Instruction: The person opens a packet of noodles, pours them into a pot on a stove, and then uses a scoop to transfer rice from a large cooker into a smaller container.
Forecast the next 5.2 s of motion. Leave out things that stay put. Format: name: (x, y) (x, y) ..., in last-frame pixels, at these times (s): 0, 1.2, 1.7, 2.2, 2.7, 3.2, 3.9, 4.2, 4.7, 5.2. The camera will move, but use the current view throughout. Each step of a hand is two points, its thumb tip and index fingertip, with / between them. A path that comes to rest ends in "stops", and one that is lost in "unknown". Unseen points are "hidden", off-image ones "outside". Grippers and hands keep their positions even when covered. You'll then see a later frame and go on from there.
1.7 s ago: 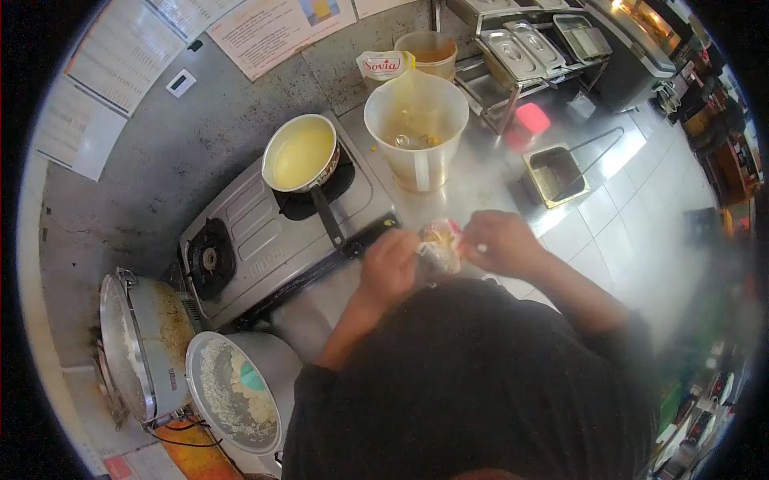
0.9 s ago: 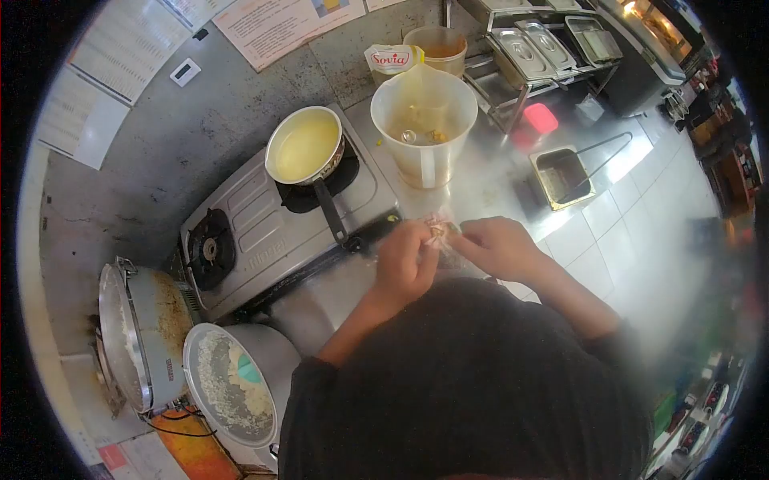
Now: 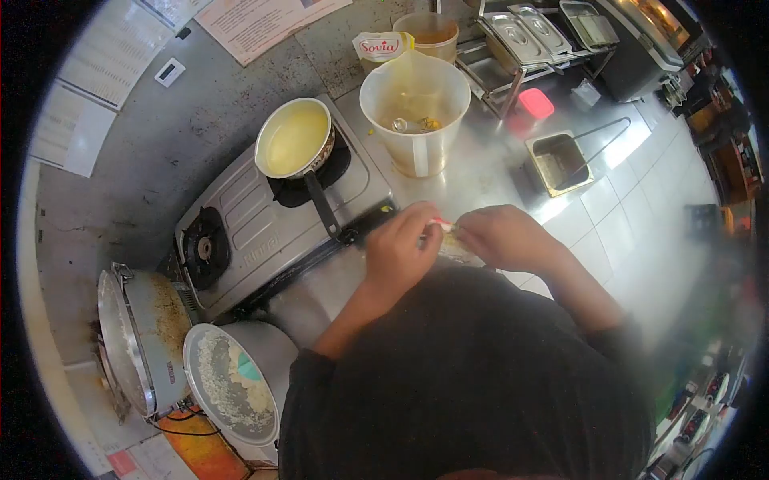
instant noodle packet: (449, 242) (437, 257) (442, 259) (426, 247) (426, 254) (431, 259) (437, 273) (445, 275) (448, 252) (452, 260)
silver seasoning sachet: hidden hidden hidden (465, 223) (439, 223) stops
left hand: (433, 225)/(434, 210) (448, 291)/(447, 224) (438, 276)/(443, 221) (432, 266)/(417, 212) (423, 270)/(409, 213) (434, 278)/(425, 211) (454, 287)/(440, 239) (463, 289)/(449, 245) (456, 269)/(437, 235) (434, 237)/(432, 229)
right hand: (468, 239)/(473, 236) (476, 248)/(460, 239) (472, 249)/(462, 242) (485, 217)/(485, 209) (467, 230)/(461, 211) (445, 282)/(443, 257) (455, 294)/(442, 284) (462, 283)/(467, 274) (466, 255)/(473, 247) (462, 242)/(466, 236)

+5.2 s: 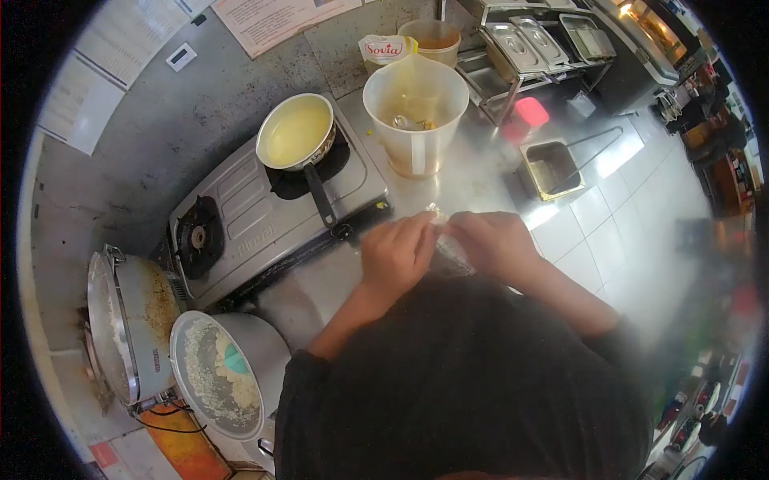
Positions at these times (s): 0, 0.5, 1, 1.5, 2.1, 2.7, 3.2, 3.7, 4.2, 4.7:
instant noodle packet: (446, 250) (445, 263) (445, 255) (432, 250) (432, 253) (423, 258) (403, 245) (413, 243) (426, 251) (427, 245)
dry noodle block: hidden (446, 269) (443, 262) (437, 256) (441, 266) (440, 270) (426, 257) (438, 252) (444, 262) (446, 262)
sauce and oil sachet: hidden hidden hidden hidden hidden (404, 237) (404, 229) (415, 225) (432, 227) (431, 220)
left hand: (430, 227)/(428, 219) (408, 222)/(419, 214) (415, 230)/(426, 216) (395, 222)/(412, 215) (411, 229)/(420, 223) (408, 246)/(395, 225) (403, 246)/(391, 231) (410, 239)/(400, 227) (405, 233)/(400, 220) (416, 225)/(416, 217)
right hand: (456, 232)/(460, 226) (463, 253)/(471, 241) (472, 229)/(481, 221) (462, 241)/(455, 234) (454, 252)/(439, 245) (460, 266)/(441, 248) (440, 266)/(423, 244) (449, 264)/(438, 230) (462, 257)/(445, 240) (454, 276)/(430, 250)

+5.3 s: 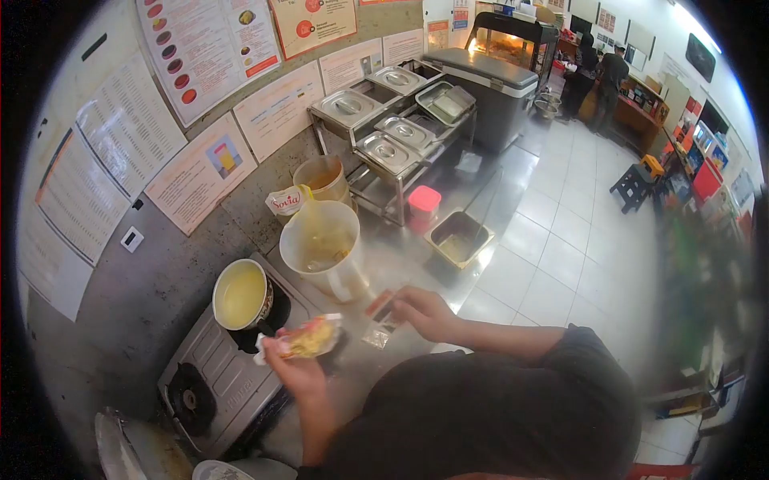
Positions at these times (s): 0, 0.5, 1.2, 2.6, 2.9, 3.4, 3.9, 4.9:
instant noodle packet: (303, 340) (255, 338) (196, 301) (198, 295) (201, 301) (204, 300) (205, 285) (212, 274)
dry noodle block: (309, 343) (272, 334) (203, 289) (210, 294) (212, 303) (213, 294) (230, 290) (233, 286)
sauce and oil sachet: (382, 306) (382, 325) stops
left hand: (262, 343)/(274, 335) (216, 341)/(229, 326) (167, 323)/(183, 296) (167, 303)/(179, 291) (169, 301)/(185, 286) (185, 306)/(191, 295) (177, 288)/(190, 274) (213, 291)/(202, 277)
right hand: (395, 310)/(389, 308) (355, 342)/(350, 335) (218, 288)/(215, 268) (215, 280)/(214, 276) (216, 285)/(219, 281) (216, 280)/(215, 277) (216, 264)/(210, 264) (215, 260)/(215, 256)

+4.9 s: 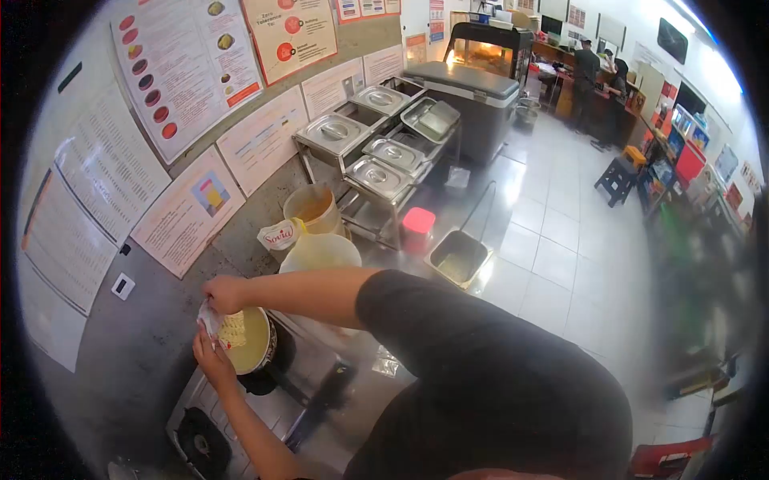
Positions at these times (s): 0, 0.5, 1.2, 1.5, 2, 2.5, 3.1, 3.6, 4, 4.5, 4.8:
instant noodle packet: (211, 319) (217, 317) (208, 322) (237, 356) (415, 334) (419, 324) stops
teal rice scoop: outside outside outside outside outside outside outside outside hidden (137, 479) (144, 479)
left hand: (214, 337)/(201, 323) (208, 342)/(203, 328) (195, 343)/(188, 338) (224, 388)/(214, 378) (394, 391)/(383, 383) (441, 479)/outside outside outside outside outside outside
right hand: (212, 304)/(212, 299) (221, 306)/(220, 301) (208, 309)/(200, 296) (303, 389)/(299, 369) (427, 345)/(430, 335) (420, 378)/(412, 375) outside outside unknown

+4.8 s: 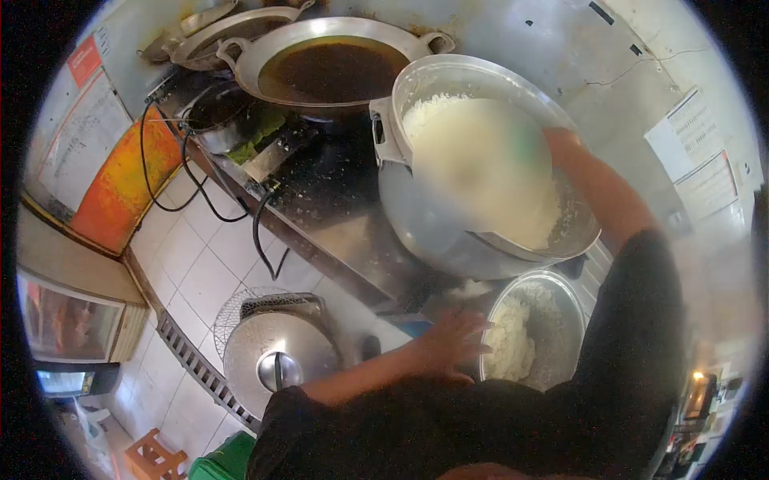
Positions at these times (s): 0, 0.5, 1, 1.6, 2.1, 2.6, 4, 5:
teal rice scoop: (524, 144) (512, 172) (506, 171) (507, 186) (501, 199) (500, 219) (509, 339) (503, 345)
left hand: (469, 381)/(493, 348) (465, 285)/(436, 245) (453, 290)/(433, 244) (460, 284)/(437, 246) (455, 291)/(432, 245) (450, 287)/(431, 244) (484, 357)/(490, 348) (489, 354)/(495, 344)
right hand: (548, 151)/(548, 148) (539, 176)/(534, 167) (532, 170)/(523, 156) (534, 191)/(533, 187) (530, 203)/(528, 203) (535, 217)/(533, 217) (529, 368)/(532, 349) (532, 358)/(532, 347)

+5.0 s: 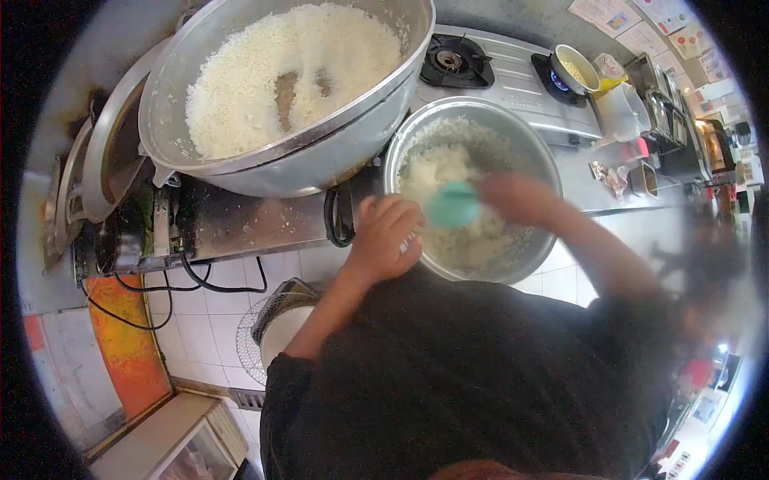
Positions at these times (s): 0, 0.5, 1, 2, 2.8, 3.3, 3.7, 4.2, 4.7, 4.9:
teal rice scoop: (453, 205) (449, 205) (498, 69) (299, 33) (291, 123) (264, 121) outside (496, 134) (483, 180) (473, 186)
left hand: (418, 239)/(417, 224) (414, 242)/(414, 228) (421, 251)/(415, 229) (320, 178)/(224, 185) (324, 186)/(227, 190) (325, 186)/(224, 193) (303, 208)/(229, 203) (426, 229)/(421, 214) (425, 226)/(420, 208) (425, 226)/(419, 208)
right hand: (485, 203)/(480, 190) (467, 192)/(469, 184) (562, 62)/(561, 49) (329, 20)/(328, 20) (320, 113)/(316, 103) (293, 122)/(312, 124) (469, 28)/(451, 38) (537, 162)/(527, 119) (504, 173)/(492, 167) (494, 178)/(482, 172)

